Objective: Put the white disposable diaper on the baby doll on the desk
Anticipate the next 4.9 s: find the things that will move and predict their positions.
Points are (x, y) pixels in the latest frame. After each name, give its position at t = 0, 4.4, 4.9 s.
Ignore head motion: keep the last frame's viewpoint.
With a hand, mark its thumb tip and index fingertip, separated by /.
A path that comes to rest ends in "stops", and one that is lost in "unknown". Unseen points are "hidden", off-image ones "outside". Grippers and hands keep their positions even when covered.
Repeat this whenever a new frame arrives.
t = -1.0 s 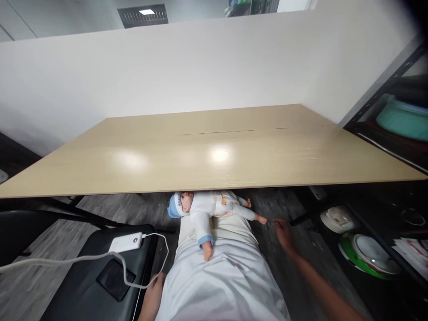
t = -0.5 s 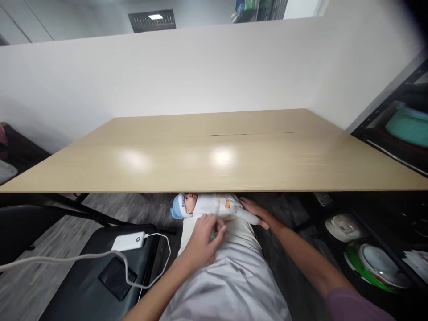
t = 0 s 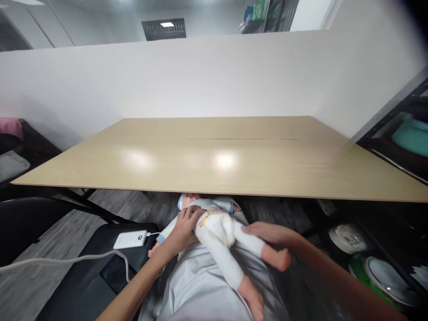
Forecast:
baby doll in white clothes: (207, 212) (198, 219) (198, 221)
white disposable diaper: (218, 225) (246, 224) (246, 224)
left hand: (191, 230)/(206, 212) (232, 246)/(230, 230) (236, 250)/(234, 233)

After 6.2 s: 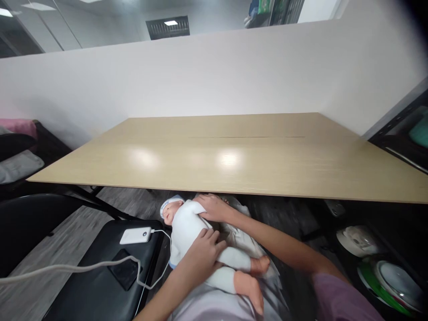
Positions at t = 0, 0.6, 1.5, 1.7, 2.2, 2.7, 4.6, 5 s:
baby doll in white clothes: (190, 230) (222, 224) (236, 180) (234, 161) (229, 145) (227, 132) (227, 128) (227, 128)
white disposable diaper: (241, 235) hidden hidden hidden hidden hidden (242, 226) (255, 223)
left hand: (224, 262)/(223, 250) (185, 233)/(173, 221) (200, 180)/(195, 172) (203, 163)/(198, 158) (203, 143)/(201, 139) (204, 134)/(202, 128) (239, 216)/(231, 221) (240, 218)/(237, 204)
right hand: (199, 214)/(193, 204) (243, 196)/(240, 178) (264, 176)/(267, 173) (254, 160)/(261, 160) (250, 144)/(250, 141) (247, 132)/(249, 128) (246, 220)/(240, 219) (260, 205)/(255, 203)

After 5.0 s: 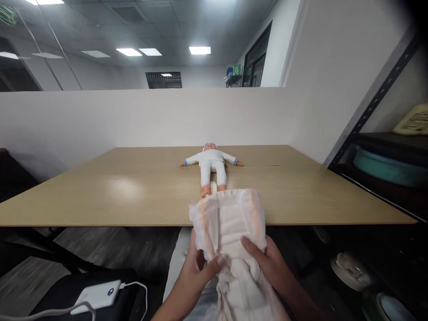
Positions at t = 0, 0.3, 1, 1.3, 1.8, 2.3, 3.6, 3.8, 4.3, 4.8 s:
baby doll in white clothes: (211, 160) (211, 160) (211, 160) (211, 160) (211, 160) (211, 157) (203, 144) (206, 147) (209, 154) (208, 156)
white disposable diaper: (234, 259) (225, 243) (220, 243) (219, 240) (219, 223) (218, 225) (215, 184) (213, 181) stops
left hand: (223, 253)/(221, 237) (217, 234)/(217, 233) (216, 227)/(217, 229) (210, 231)/(210, 230) (197, 187)/(207, 175) (216, 189)/(223, 188) (214, 147)/(217, 142) (216, 151)/(217, 148) (202, 174)/(207, 168) (194, 180)/(204, 177)
right hand: (243, 237)/(240, 235) (231, 215)/(230, 212) (227, 216)/(225, 209) (213, 215)/(209, 203) (215, 211)/(209, 199) (215, 212)/(208, 199) (212, 165)/(210, 165) (218, 166)/(217, 160) (225, 172)/(217, 170) (231, 177)/(223, 179)

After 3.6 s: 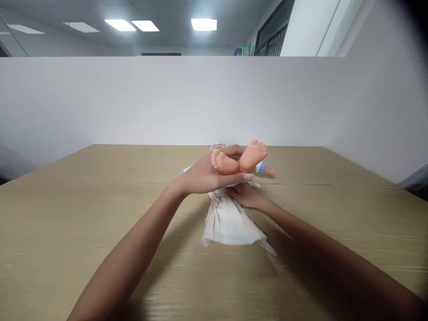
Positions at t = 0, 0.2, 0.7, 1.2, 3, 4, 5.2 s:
baby doll in white clothes: (223, 166) (228, 171) (231, 182) (226, 180) (229, 189) stops
white disposable diaper: (232, 220) (232, 220) (232, 220) (232, 220) (229, 202) (229, 210) (228, 209)
left hand: (255, 179)/(259, 165) (257, 189)/(256, 175) (219, 230)/(229, 213) (199, 227)/(219, 223) unknown
right hand: (229, 189)/(224, 186) (243, 197)/(240, 183) (263, 218)/(246, 212) (269, 220)/(253, 222) (245, 186)/(246, 189) (260, 208)/(272, 210) (242, 189)/(244, 187)

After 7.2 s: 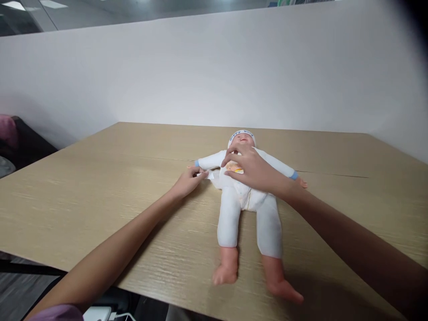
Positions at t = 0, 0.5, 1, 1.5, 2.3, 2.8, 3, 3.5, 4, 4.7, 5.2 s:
left hand: (210, 172)/(201, 181) (215, 162)/(208, 173) (239, 159)/(230, 170) (238, 164)/(230, 164) (247, 203)/(237, 201) (245, 206)/(234, 207) (245, 205)/(238, 204) (245, 202)/(229, 189) (246, 199)/(233, 195) (241, 195)/(236, 198) (220, 174)/(215, 163)
right hand: (227, 171)/(223, 166) (225, 173)/(227, 181) (232, 174)/(243, 175) (239, 165)/(249, 172) (260, 208)/(262, 209) (256, 218)/(252, 209) (255, 219)/(252, 210) (264, 203)/(275, 202) (261, 205)/(267, 213) (264, 203)/(266, 206) (290, 175)/(290, 165)

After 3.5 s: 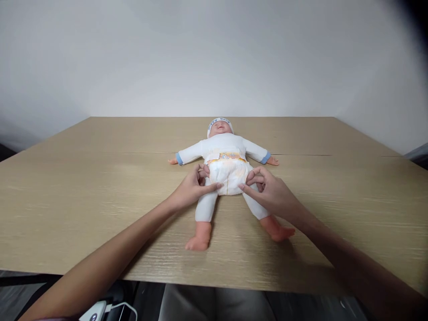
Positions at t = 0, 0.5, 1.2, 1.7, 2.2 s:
baby doll in white clothes: (225, 155) (225, 155) (225, 155) (224, 156) (234, 174)
white disposable diaper: (227, 174) (227, 175) (226, 174) (227, 174) (241, 201)
left hand: (222, 185)/(208, 175) (223, 182)/(213, 181) (218, 179)/(215, 183) (200, 162)/(195, 152) (202, 176)/(188, 172)
right hand: (240, 184)/(250, 182) (237, 186)/(244, 193) (240, 184)/(242, 187) (263, 157)/(264, 148) (258, 166)/(256, 160)

